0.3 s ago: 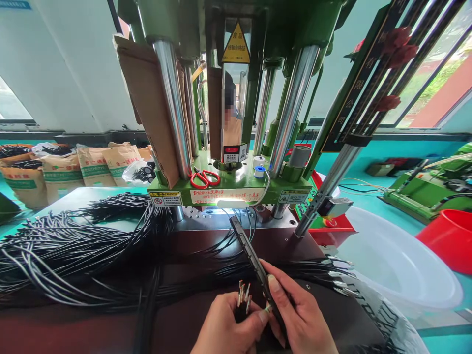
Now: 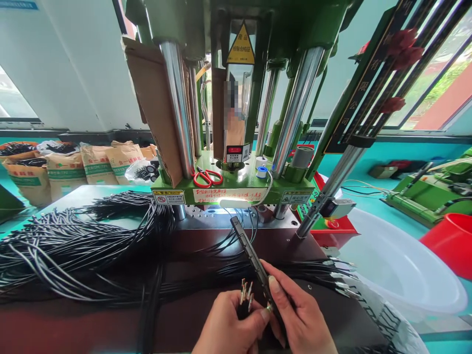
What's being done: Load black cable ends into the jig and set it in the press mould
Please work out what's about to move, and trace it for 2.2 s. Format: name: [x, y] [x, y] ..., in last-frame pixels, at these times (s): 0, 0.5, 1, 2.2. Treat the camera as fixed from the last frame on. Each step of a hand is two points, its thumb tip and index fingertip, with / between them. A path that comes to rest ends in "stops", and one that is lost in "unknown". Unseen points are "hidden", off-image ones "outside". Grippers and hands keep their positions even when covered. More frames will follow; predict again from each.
dark metal jig bar: [257, 265] [271, 275] [263, 277] [269, 280]
left hand: [272, 306]/[263, 319] [263, 303]/[260, 299] [274, 307]/[262, 312] [269, 290]/[256, 306]
right hand: [271, 284]/[263, 264] [282, 284]/[274, 267] [280, 291]/[268, 272] [283, 290]/[268, 276]

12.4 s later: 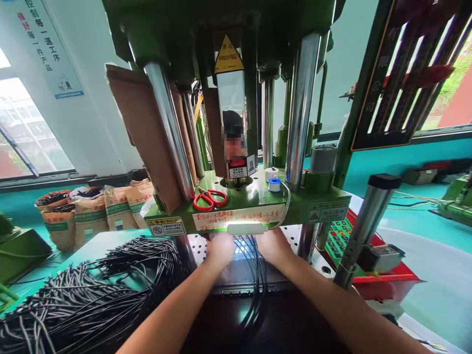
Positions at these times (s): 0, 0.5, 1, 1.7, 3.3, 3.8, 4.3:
bunch of black cables with metal plugs: [256, 280] [250, 290] [247, 295] [256, 286] [249, 302] [235, 299] [240, 283]
left hand: [237, 237]/[234, 234] [230, 251]/[234, 235] [232, 249]/[234, 234] [246, 246]/[248, 236] unknown
right hand: [256, 233]/[254, 233] [247, 239]/[247, 238] [245, 237]/[245, 236] [256, 242]/[256, 239] [235, 242]/[237, 239] [229, 244]/[230, 239] [231, 240]/[235, 239]

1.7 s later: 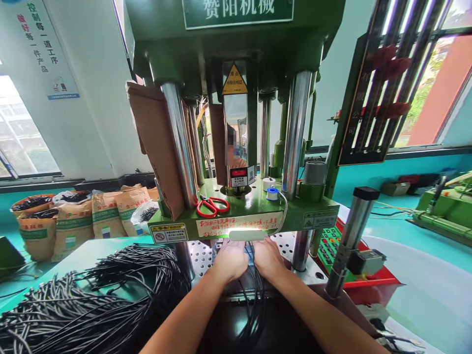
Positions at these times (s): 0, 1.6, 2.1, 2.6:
bunch of black cables with metal plugs: [254, 293] [247, 309] [233, 307] [238, 291]
right hand: [253, 248]/[252, 245] [233, 249]/[234, 246] [227, 251]/[227, 246] [229, 247]/[233, 246]

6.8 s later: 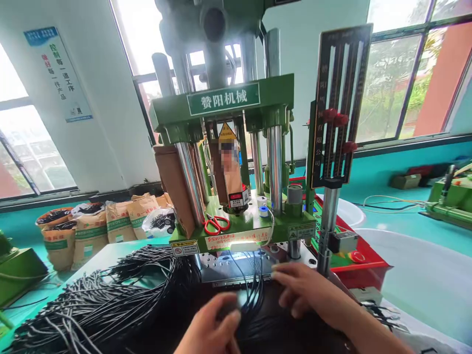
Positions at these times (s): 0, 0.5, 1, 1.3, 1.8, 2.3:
bunch of black cables with metal plugs: [253, 290] [254, 278] [233, 287] [239, 288] stops
left hand: [233, 303]/[233, 293] [249, 281]/[249, 280] outside/[236, 316] [225, 342]/[230, 331] [225, 318]/[223, 322] [224, 321]/[224, 318]
right hand: [274, 277]/[274, 278] [257, 259]/[255, 262] [259, 296]/[236, 272] [259, 349]/[239, 307] [254, 323]/[256, 321] [252, 319]/[256, 315]

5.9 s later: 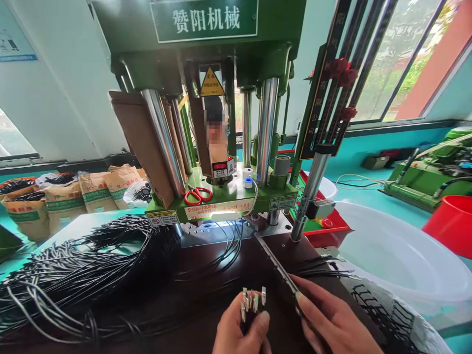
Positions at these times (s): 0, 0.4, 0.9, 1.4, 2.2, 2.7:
bunch of black cables with metal plugs: [251, 313] [255, 318] [258, 318] [246, 312] [251, 310] [234, 306]
dark metal jig bar: [284, 276] [267, 275] [264, 276] [272, 283] [265, 289] [269, 286]
left hand: [272, 308]/[264, 304] [279, 311]/[276, 330] [281, 316]/[287, 335] [261, 306]/[258, 300] [277, 313]/[270, 325] [251, 296]/[249, 303]
right hand: [297, 297]/[288, 283] [280, 282]/[267, 270] [276, 288]/[267, 273] [286, 288]/[272, 276] [275, 297]/[264, 281] [280, 291]/[268, 280]

